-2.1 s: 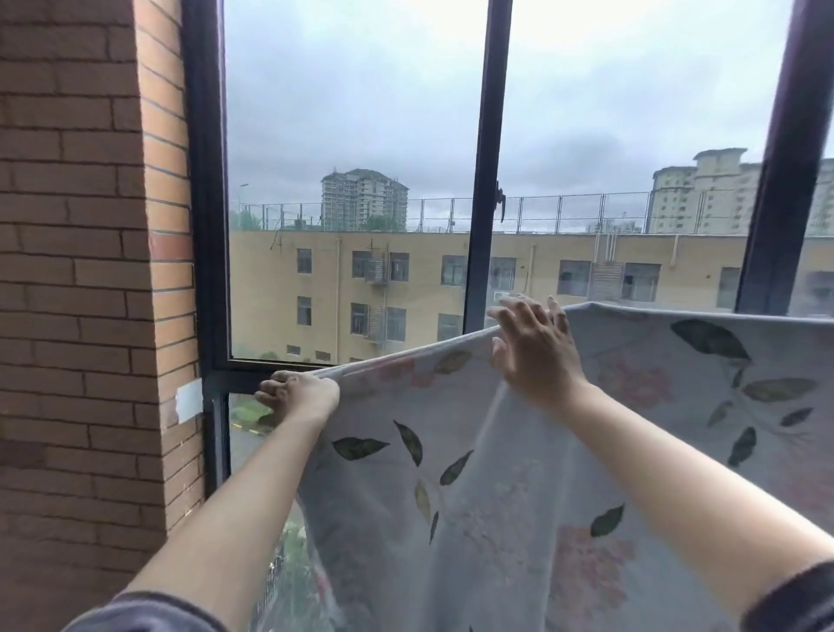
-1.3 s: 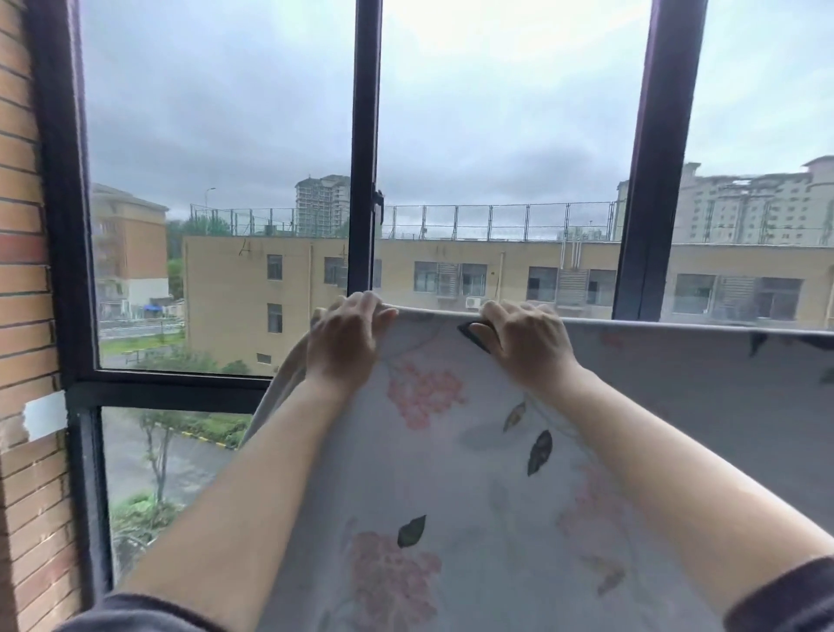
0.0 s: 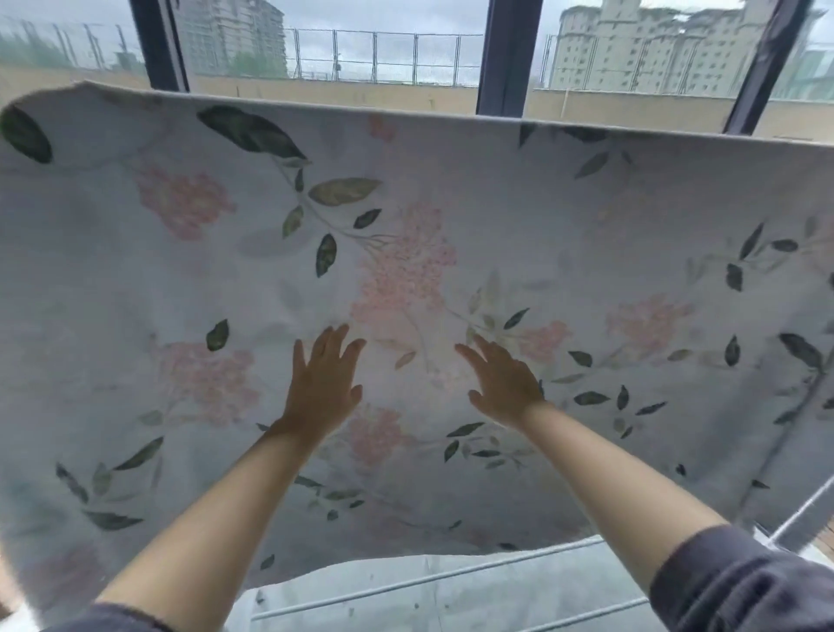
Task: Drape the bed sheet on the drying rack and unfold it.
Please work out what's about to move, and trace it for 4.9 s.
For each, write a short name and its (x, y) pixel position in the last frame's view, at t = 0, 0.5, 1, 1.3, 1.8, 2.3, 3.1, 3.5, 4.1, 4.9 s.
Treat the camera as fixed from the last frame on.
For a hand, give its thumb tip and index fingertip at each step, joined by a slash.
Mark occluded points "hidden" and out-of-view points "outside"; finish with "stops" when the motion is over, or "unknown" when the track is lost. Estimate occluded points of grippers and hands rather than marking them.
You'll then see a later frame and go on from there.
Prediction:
white floral bed sheet: (456, 326) (538, 337) (587, 285) (612, 265) (717, 266) (757, 279) (823, 292) outside outside outside
left hand: (360, 379)/(361, 334) (505, 290)/(525, 250) (611, 124)/(576, 131) (683, 121)/(632, 137) (799, 134)/(754, 140) outside outside outside outside outside
right hand: (470, 384)/(460, 339) (597, 307)/(599, 258) (649, 134)/(642, 139) (726, 129)/(713, 149) outside outside outside outside outside outside

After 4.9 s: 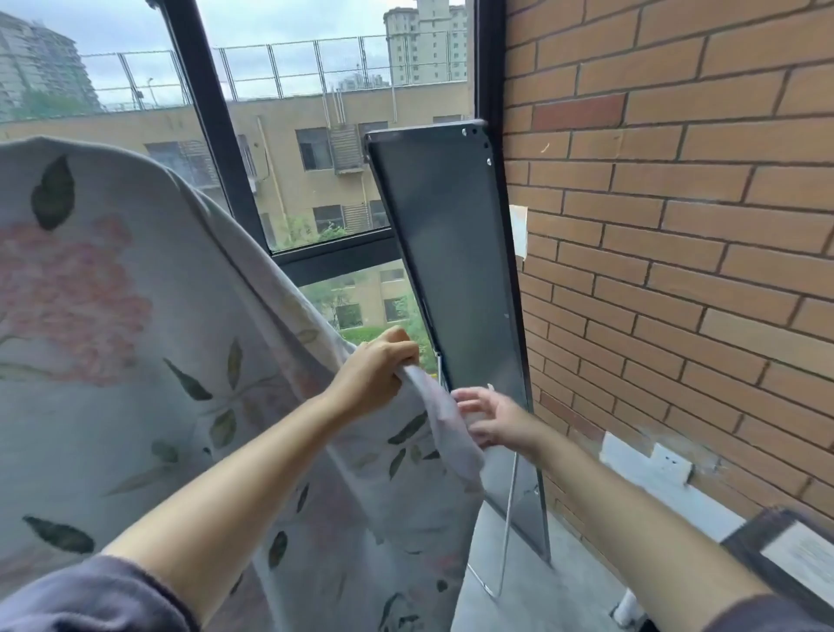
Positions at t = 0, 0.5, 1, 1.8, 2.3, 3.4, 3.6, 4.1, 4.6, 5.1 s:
white floral bed sheet: (195, 404) (191, 409) (211, 399) (215, 394) (215, 406) (211, 410) (207, 404) (170, 413) (205, 405) (247, 390)
left hand: (395, 369)/(408, 371) (347, 372)/(358, 369) (372, 363)/(355, 343) (203, 186)/(154, 172) (287, 283)/(276, 240) (406, 328)/(406, 337) (403, 358)/(407, 363) (381, 356)/(383, 371) (425, 357)/(404, 359) (246, 230)/(223, 221)
right hand: (467, 429)/(451, 400) (467, 366)/(458, 376) (505, 332)/(506, 351) (538, 348)/(520, 353) (525, 359)/(508, 362) (473, 425)/(472, 434) (482, 461)/(488, 479) (473, 453)/(473, 454) (526, 351)/(507, 347) (609, 297)/(585, 297)

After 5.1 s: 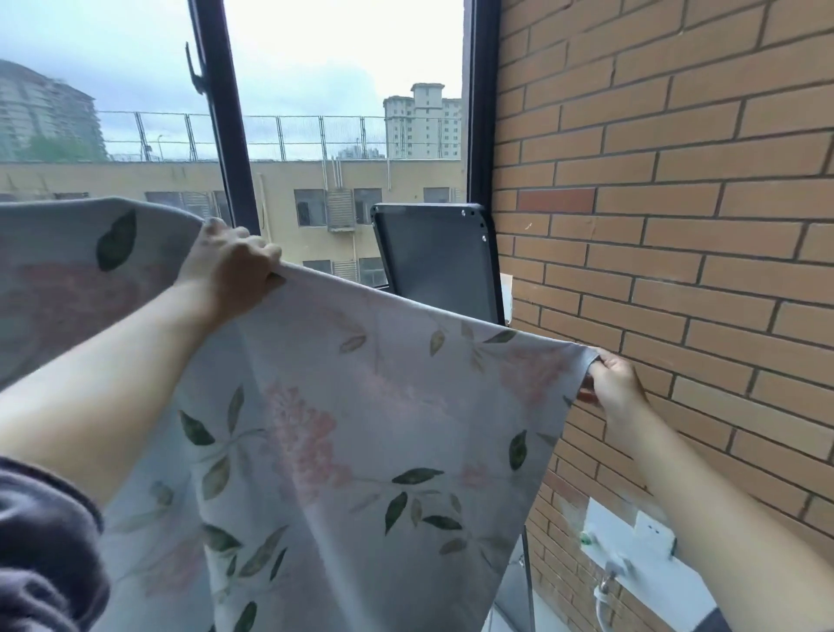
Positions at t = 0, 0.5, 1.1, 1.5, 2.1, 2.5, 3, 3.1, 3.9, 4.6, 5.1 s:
white floral bed sheet: (254, 430) (265, 401) (290, 383) (289, 363) (266, 386) (197, 421) (87, 413) (62, 406) outside outside outside
left hand: (269, 281)/(251, 273) (245, 240)/(206, 224) (226, 225)/(177, 229) (201, 199)/(145, 200) (171, 211)/(138, 222) (165, 204)/(131, 215) (168, 203)/(150, 207) (145, 205)/(131, 201) outside outside outside
right hand: (589, 358)/(567, 356) (592, 298)/(576, 288) (628, 226)/(615, 214) (628, 181)/(614, 181) (580, 286)/(575, 289) (503, 374)/(482, 382) (310, 298)/(296, 306) (269, 270)/(262, 264) (106, 183)/(121, 227) outside outside

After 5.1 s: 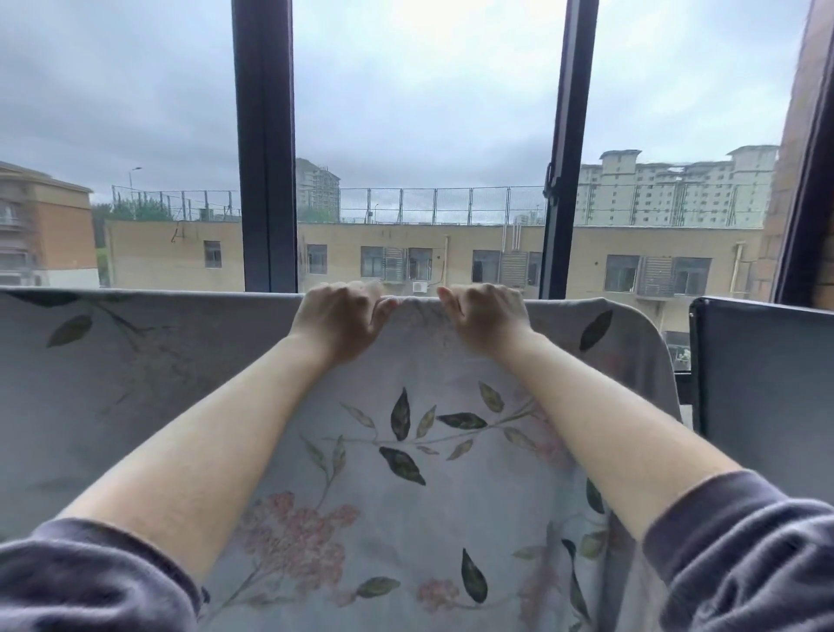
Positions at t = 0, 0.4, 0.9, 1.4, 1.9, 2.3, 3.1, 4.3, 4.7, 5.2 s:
white floral bed sheet: (339, 463) (330, 465) (287, 567) (181, 526) (57, 542) (105, 458) (77, 452) outside outside outside
left hand: (395, 293)/(369, 302) (323, 284)/(304, 307) (327, 469)/(330, 419) outside/(161, 591) (57, 419)/(75, 367) (80, 299)/(80, 298) outside outside outside outside
right hand: (441, 286)/(461, 315) (440, 283)/(452, 303) (406, 490)/(387, 455) outside/(256, 582) (116, 397)/(118, 353) (135, 303)/(165, 299) (99, 284)/(146, 303) outside outside outside

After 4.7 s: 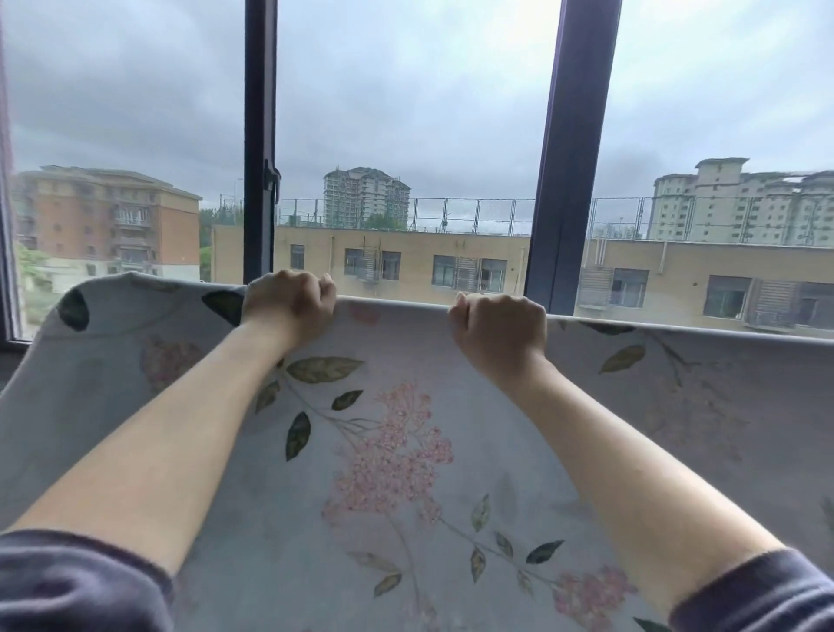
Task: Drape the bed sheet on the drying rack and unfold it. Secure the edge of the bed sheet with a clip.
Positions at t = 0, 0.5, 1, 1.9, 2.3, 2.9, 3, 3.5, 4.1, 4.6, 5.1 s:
white floral bed sheet: (443, 469) (348, 465) (322, 451) (108, 499) (110, 505) (140, 512) (127, 510) outside (17, 511) (46, 515) (77, 514)
left hand: (326, 268)/(310, 303) (253, 274)/(246, 309) (171, 263)/(163, 302) (34, 338)/(62, 358) outside/(16, 454) outside outside outside outside outside outside/(0, 476)
right hand: (460, 289)/(476, 319) (381, 281)/(402, 322) (309, 274)/(330, 314) (68, 330)/(83, 297) (9, 450)/(26, 424) outside outside outside (7, 441)/outside outside (37, 408)/(39, 394)

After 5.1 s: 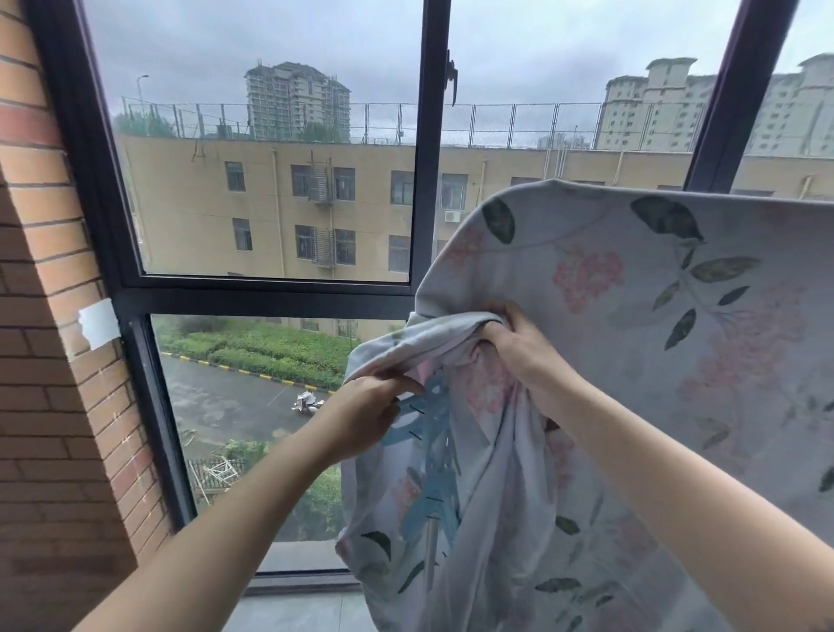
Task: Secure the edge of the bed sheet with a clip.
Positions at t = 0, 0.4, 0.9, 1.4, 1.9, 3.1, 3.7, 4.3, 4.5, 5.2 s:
white floral bed sheet: (625, 397) (617, 402) (617, 405) (599, 403) (582, 393) (592, 413) (594, 405) (595, 402) (582, 406) (500, 423)
large light blue clip: (420, 420) (420, 420) (416, 425) (393, 449) (386, 409) (429, 393) (436, 405) (438, 409) (428, 407) (311, 511)
large light blue clip: (434, 498) (434, 498) (434, 498) (434, 498) (434, 498) (434, 498) (428, 490) (420, 491) (389, 510) (204, 522)
left hand: (392, 398)/(424, 388) (358, 378)/(372, 365) (447, 443)/(396, 406) (376, 451)/(363, 442) (353, 428)/(361, 400) (405, 497)/(397, 489) (445, 519)/(404, 479) (399, 505)/(395, 492) (364, 520)/(353, 514) (200, 547)/(187, 534)
right hand: (480, 320)/(474, 308) (449, 377)/(463, 371) (458, 388)/(461, 385) (456, 370)/(457, 369) (456, 361)/(418, 379) (439, 397)/(434, 404) (445, 410)/(437, 411) (445, 413)/(442, 408) (431, 414)/(425, 412) (310, 479)/(310, 505)

